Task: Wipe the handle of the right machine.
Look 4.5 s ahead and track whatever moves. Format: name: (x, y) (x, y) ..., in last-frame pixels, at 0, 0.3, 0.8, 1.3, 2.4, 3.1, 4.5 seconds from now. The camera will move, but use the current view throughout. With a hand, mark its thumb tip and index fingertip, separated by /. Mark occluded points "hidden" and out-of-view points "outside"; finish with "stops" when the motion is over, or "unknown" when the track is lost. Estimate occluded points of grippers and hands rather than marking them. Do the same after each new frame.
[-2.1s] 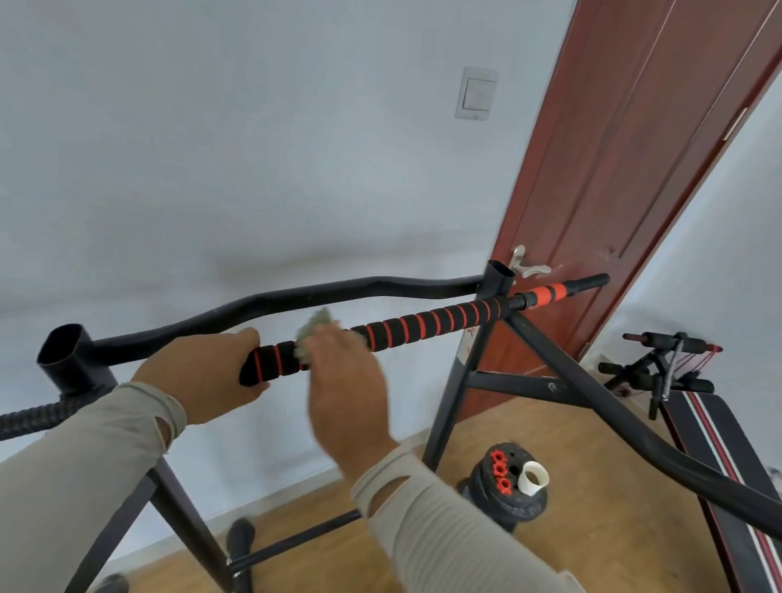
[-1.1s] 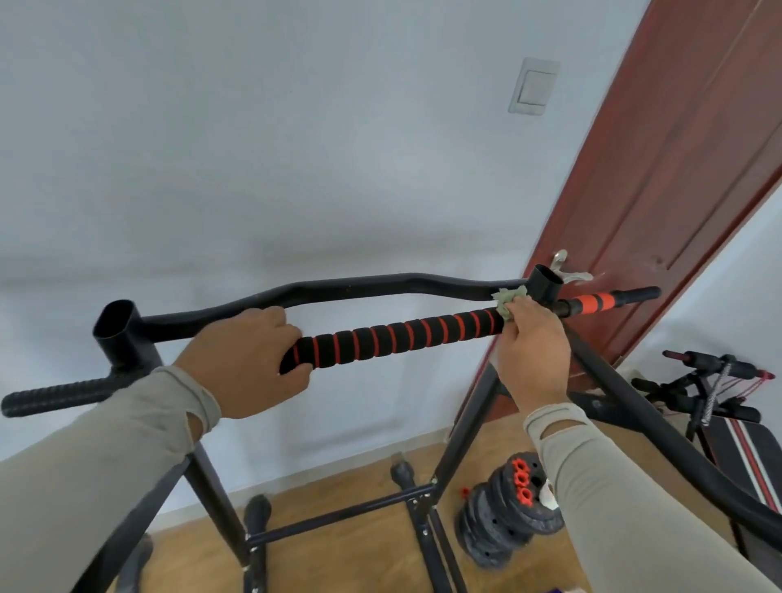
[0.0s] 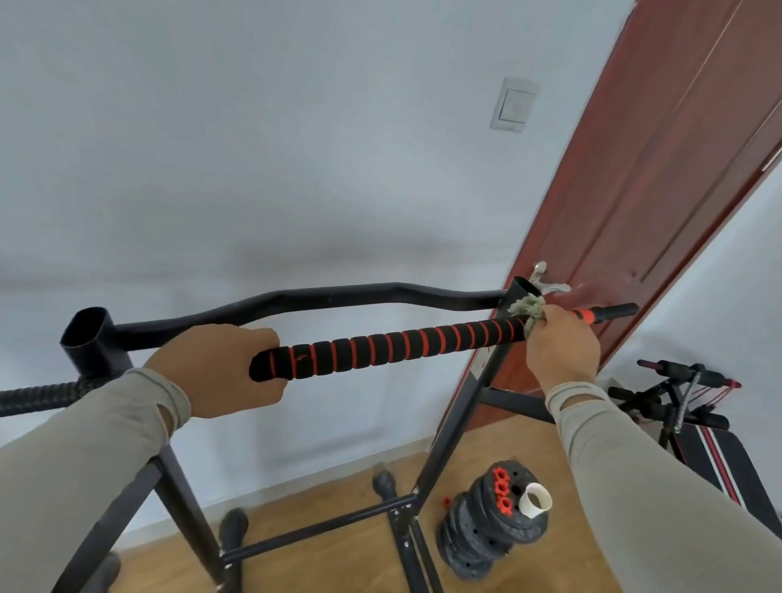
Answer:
small green cloth: (528, 311) (434, 319) (324, 335) (524, 310) (377, 326) (339, 335) (413, 326)
left hand: (283, 373)/(261, 365) (291, 360)/(285, 323) (281, 376)/(265, 339) (288, 372)/(280, 357) (286, 377)/(263, 357) (285, 377)/(260, 355) (274, 368)/(259, 351)
right hand: (546, 322)/(538, 328) (438, 342)/(430, 338) (336, 360)/(333, 349) (533, 331)/(528, 335) (389, 337)/(388, 328) (348, 338)/(346, 338) (441, 347)/(429, 346)

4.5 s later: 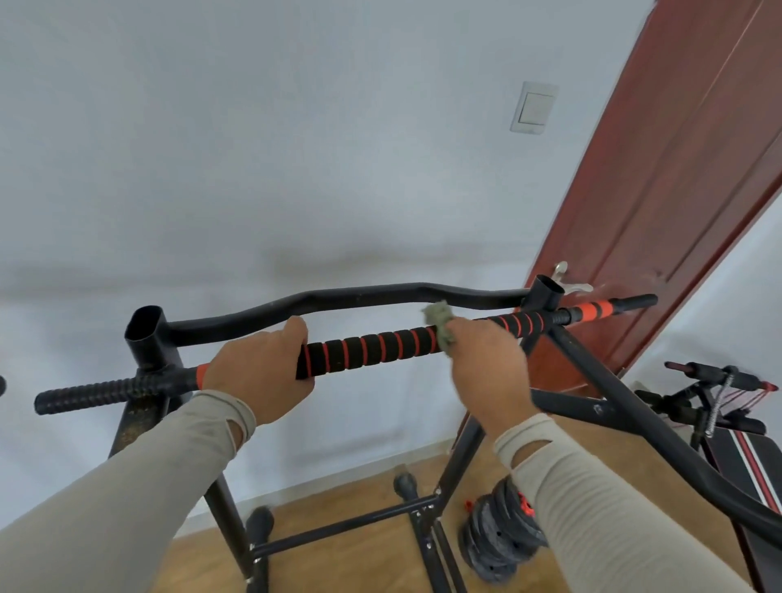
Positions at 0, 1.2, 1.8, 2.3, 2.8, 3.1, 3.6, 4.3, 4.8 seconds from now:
small green cloth: (440, 323) (448, 318) (467, 314) (305, 337) (520, 310) (549, 306) (439, 318) (320, 343) (343, 331)
left hand: (310, 362)/(297, 346) (320, 371)/(313, 329) (319, 360)/(307, 337) (308, 366)/(299, 329) (316, 364)/(295, 355) (318, 361)/(308, 352) (320, 365)/(303, 352) (311, 370)/(300, 354) (303, 368)/(288, 341)
right hand: (468, 343)/(456, 342) (476, 338)/(467, 343) (474, 331)/(467, 327) (301, 361)/(300, 357) (536, 330)/(537, 333) (554, 320)/(551, 317) (439, 321)/(436, 332) (330, 359)/(326, 328) (371, 355)/(359, 328)

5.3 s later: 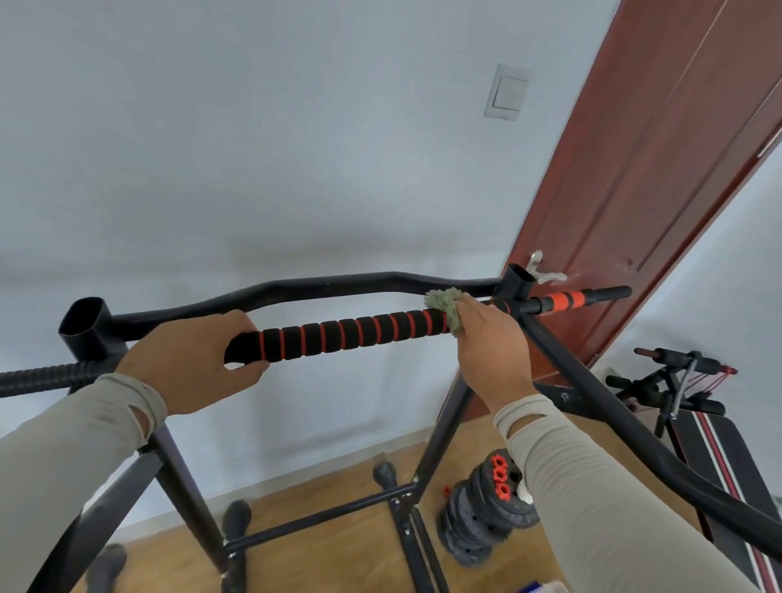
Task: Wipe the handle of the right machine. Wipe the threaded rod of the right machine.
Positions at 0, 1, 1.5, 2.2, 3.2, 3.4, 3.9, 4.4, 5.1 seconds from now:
small green cloth: (445, 306) (300, 328) (378, 319) (456, 308) (182, 329) (184, 325) (121, 323) (47, 402) (85, 315)
left hand: (263, 359)/(251, 346) (269, 365)/(255, 311) (261, 360)/(246, 351) (258, 344)/(256, 316) outside outside outside outside outside
right hand: (465, 328)/(459, 305) (294, 349)/(292, 334) (403, 344)/(389, 314) (454, 324)/(453, 316) (202, 323)/(164, 338) (196, 317)/(180, 335) (131, 310)/(118, 329) (44, 413)/(45, 410) (68, 298)/(86, 290)

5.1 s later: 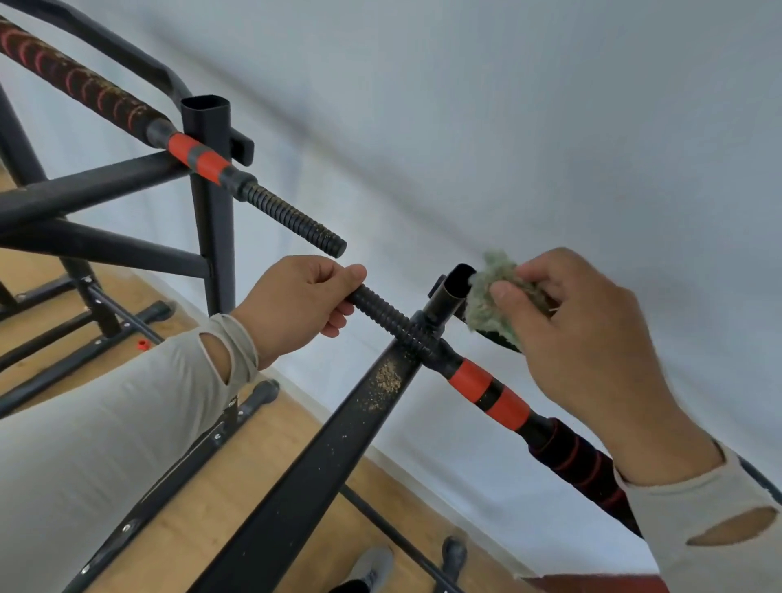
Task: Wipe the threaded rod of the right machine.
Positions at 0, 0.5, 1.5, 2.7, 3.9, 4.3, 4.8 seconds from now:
small green cloth: (494, 300) (369, 316) (343, 298) (406, 339) (408, 332) (342, 297) (360, 309)
left hand: (360, 262)/(356, 295) (348, 276)/(354, 301) (316, 289)/(340, 293) (352, 292)/(356, 308) (349, 290)/(355, 302) (336, 310)/(349, 315) (352, 301)/(359, 315)
right hand: (499, 279)/(510, 279) (358, 302)/(381, 306) (342, 296)/(354, 286) (407, 338)/(446, 352) (411, 332)/(425, 334) (341, 292)/(364, 287) (366, 311)/(384, 301)

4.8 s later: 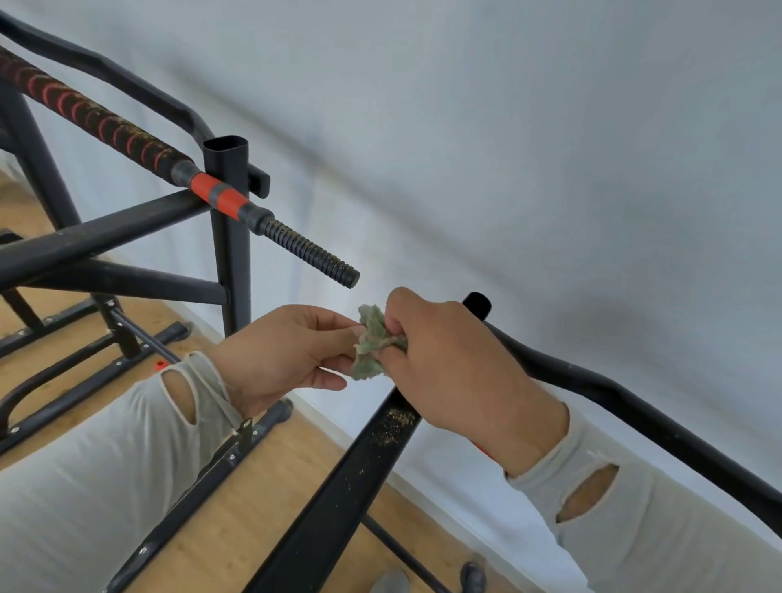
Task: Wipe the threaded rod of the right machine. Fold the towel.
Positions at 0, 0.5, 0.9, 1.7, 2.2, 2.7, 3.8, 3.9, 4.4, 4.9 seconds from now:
small green cloth: (374, 342) (379, 357) (388, 368) (387, 357) (463, 378) hidden hidden hidden hidden hidden
left hand: (366, 332)/(372, 345) (363, 333)/(370, 345) (358, 329)/(365, 343) (355, 330)/(364, 344) (366, 335)/(360, 324) unknown
right hand: (380, 343)/(397, 334) (392, 352)/(407, 342) (395, 374)/(409, 354) (393, 362)/(406, 346) (468, 375)/(481, 368) unknown

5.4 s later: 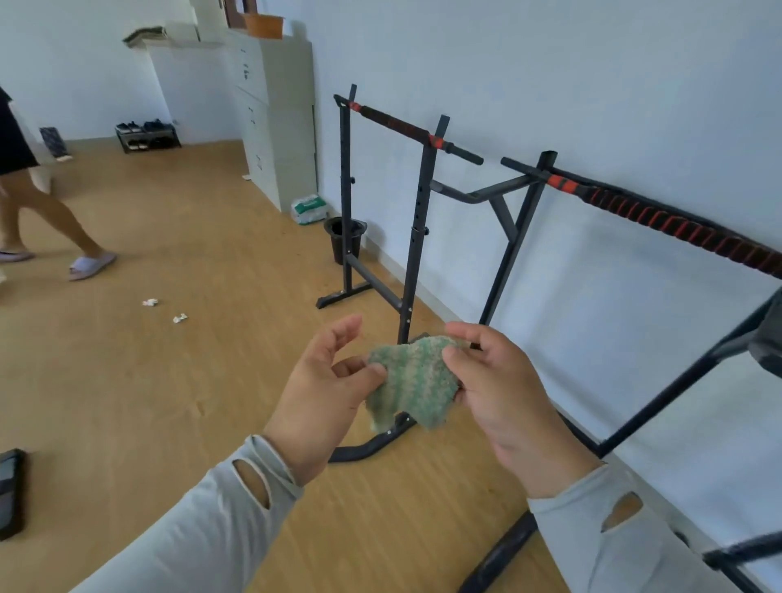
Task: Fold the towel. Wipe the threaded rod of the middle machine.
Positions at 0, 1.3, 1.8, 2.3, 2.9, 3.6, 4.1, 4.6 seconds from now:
small green cloth: (413, 381) (678, 229) (714, 217) outside outside outside outside outside
left hand: (380, 368)/(365, 319) (650, 260)/(648, 235) (706, 218)/(689, 221) (758, 227)/(765, 222) outside stops
right hand: (443, 342)/(441, 322) (709, 194)/(704, 209) (731, 202)/(728, 214) outside outside outside outside outside

